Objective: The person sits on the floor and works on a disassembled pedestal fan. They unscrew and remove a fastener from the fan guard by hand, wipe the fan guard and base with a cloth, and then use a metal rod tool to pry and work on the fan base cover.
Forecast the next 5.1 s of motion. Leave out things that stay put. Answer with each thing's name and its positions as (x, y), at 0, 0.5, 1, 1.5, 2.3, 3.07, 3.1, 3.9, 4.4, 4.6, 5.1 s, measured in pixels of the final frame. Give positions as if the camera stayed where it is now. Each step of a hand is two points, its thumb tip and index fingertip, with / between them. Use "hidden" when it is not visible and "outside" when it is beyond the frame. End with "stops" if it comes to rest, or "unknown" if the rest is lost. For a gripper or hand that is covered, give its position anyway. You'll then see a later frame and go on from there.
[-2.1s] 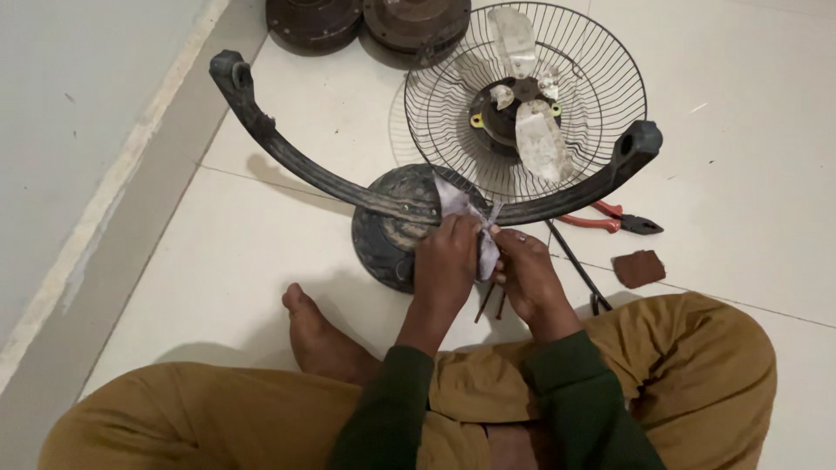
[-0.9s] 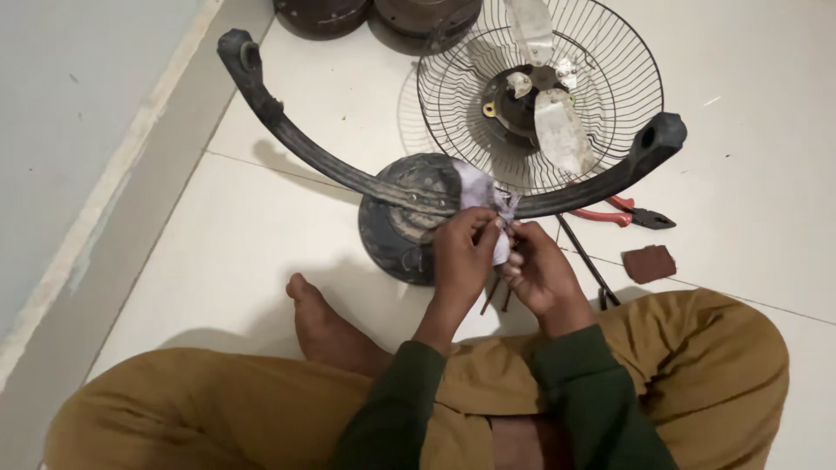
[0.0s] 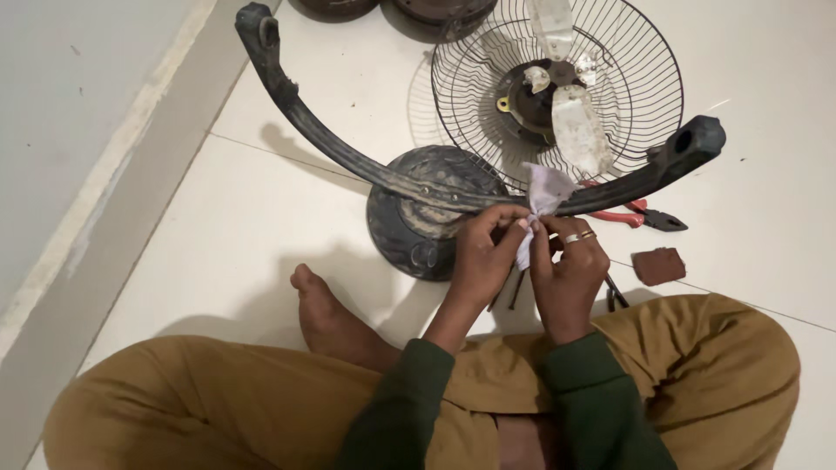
light purple cloth strip: (541, 205) (540, 201) (529, 215) (534, 189) (527, 189) (523, 178) (523, 179) (516, 183) (509, 177) stops
left hand: (524, 222)/(527, 216) (521, 232)/(516, 216) (519, 230)/(515, 219) (531, 247)/(529, 226) (520, 220)/(518, 212) (523, 213)/(521, 219) (523, 212)/(520, 220) (518, 207)/(511, 207) (527, 215)/(522, 215) (524, 219)/(519, 218) (528, 221)/(522, 227)
right hand: (536, 225)/(540, 220) (542, 227)/(541, 235) (542, 224)/(541, 230) (539, 233)/(539, 226) (534, 229)/(534, 219) (543, 229)/(541, 215) (542, 229)/(537, 215) (566, 221)/(568, 223) (535, 221)/(541, 212) (526, 224)/(534, 215) (532, 228)/(539, 218)

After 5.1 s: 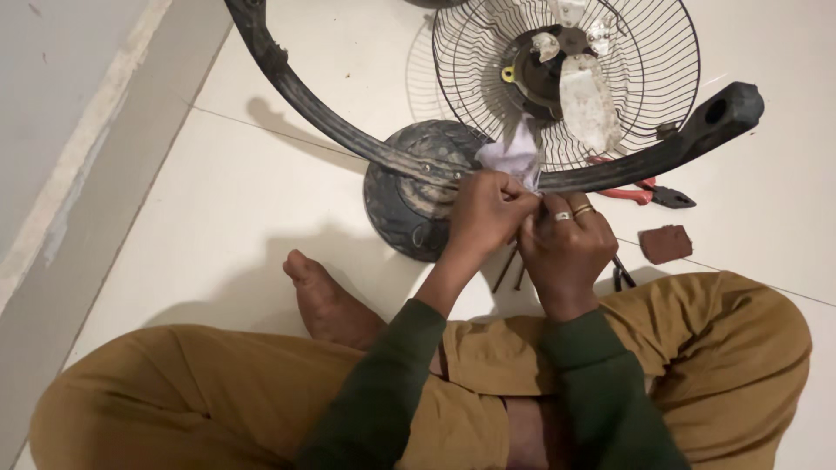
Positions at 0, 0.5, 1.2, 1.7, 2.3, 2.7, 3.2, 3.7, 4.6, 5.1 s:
light purple cloth strip: (515, 155) (514, 157) (512, 157) (514, 158) (516, 156) (514, 159) (511, 159) (525, 189) (516, 176) (519, 178)
right hand: (538, 208)/(545, 198) (537, 213)/(544, 200) (538, 210)/(544, 205) (534, 212)/(540, 210) (537, 211)/(543, 212) (537, 216)/(542, 216) (528, 210)/(536, 214) (558, 210)/(561, 200) (538, 207)/(534, 205) (539, 201)/(532, 206)

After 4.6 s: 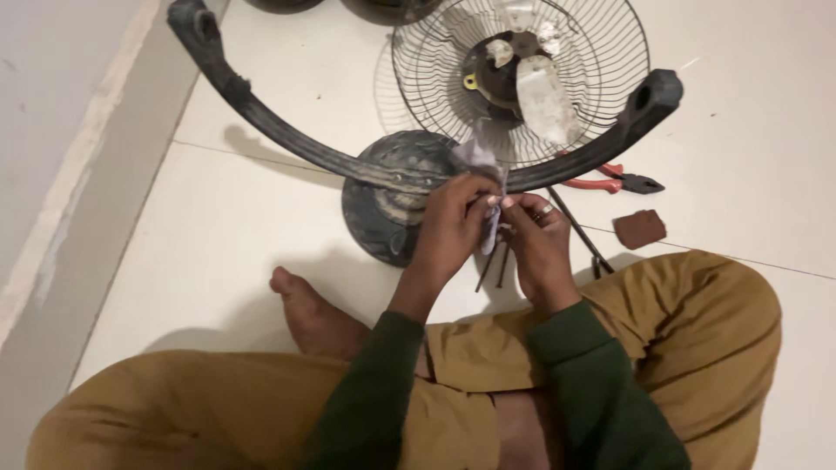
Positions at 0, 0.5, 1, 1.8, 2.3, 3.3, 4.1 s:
right hand: (511, 204)/(507, 203) (511, 198)/(505, 204) (507, 197)/(504, 206) (514, 195)/(510, 208) (503, 204)/(502, 187) (502, 197)/(500, 200) (499, 197)/(497, 202)

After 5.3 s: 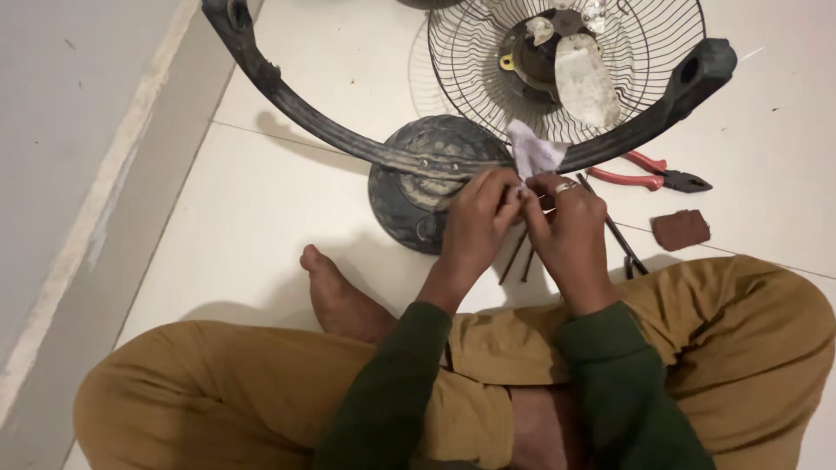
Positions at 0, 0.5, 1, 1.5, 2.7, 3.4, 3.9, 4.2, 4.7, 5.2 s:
left hand: (514, 192)/(513, 181) (508, 179)/(505, 175) (513, 184)/(513, 175) (513, 184)/(508, 176) (514, 187)/(509, 182) (496, 187)/(489, 181) (507, 189)/(503, 178) (511, 190)/(504, 182) (510, 192)/(509, 187) (518, 187)/(516, 174)

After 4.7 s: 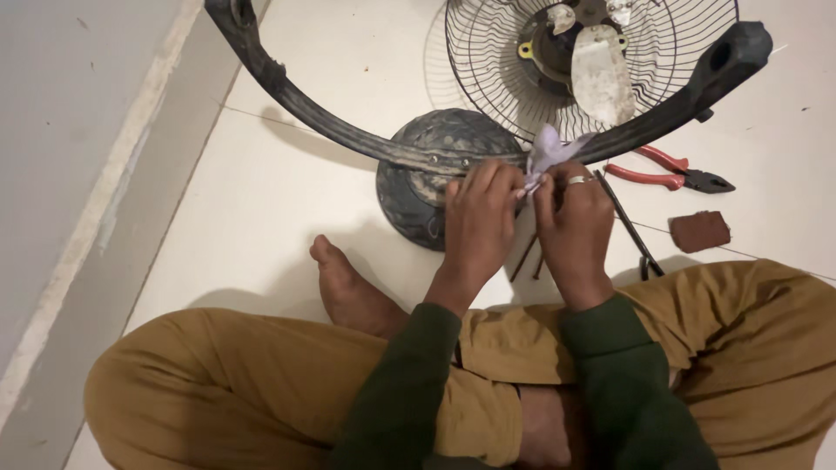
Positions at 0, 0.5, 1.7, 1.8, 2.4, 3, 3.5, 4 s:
light purple cloth strip: (547, 154) (555, 153) (509, 158) (509, 157) (522, 184) (550, 197) (477, 175) (489, 178)
black fan base with curved bracket: (443, 168) (443, 168) (443, 168) (443, 168) (443, 168) (443, 168) (442, 173) (386, 171)
left hand: (519, 193)/(518, 188) (527, 188)/(525, 175) (514, 205)/(500, 169) (506, 192)/(502, 183) (513, 198)/(510, 179) (567, 144)/(546, 144) (575, 168)/(551, 175) (488, 171)/(475, 162)
right hand: (545, 177)/(550, 179) (540, 181)/(545, 185) (538, 185)/(544, 187) (559, 178)/(559, 186) (555, 188)/(560, 191) (572, 194)/(568, 177) (573, 173)/(567, 177) (559, 154)/(578, 132)

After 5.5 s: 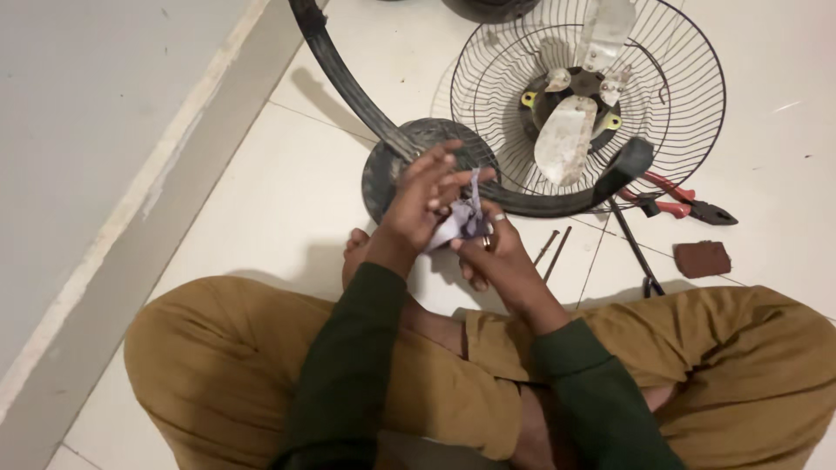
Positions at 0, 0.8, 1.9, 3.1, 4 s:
light purple cloth strip: (461, 219) (466, 235) (431, 164) (591, 142) (657, 237)
black fan base with curved bracket: (421, 170) (421, 170) (434, 194) (432, 193) (424, 175)
left hand: (444, 159)/(458, 148) (476, 196)/(473, 159) (412, 183)/(411, 148) (454, 140)/(447, 106) (367, 138)/(358, 156)
right hand: (458, 251)/(465, 213) (469, 290)/(491, 285) (501, 250)/(496, 232) (600, 175)/(600, 160) (783, 250)/(776, 249)

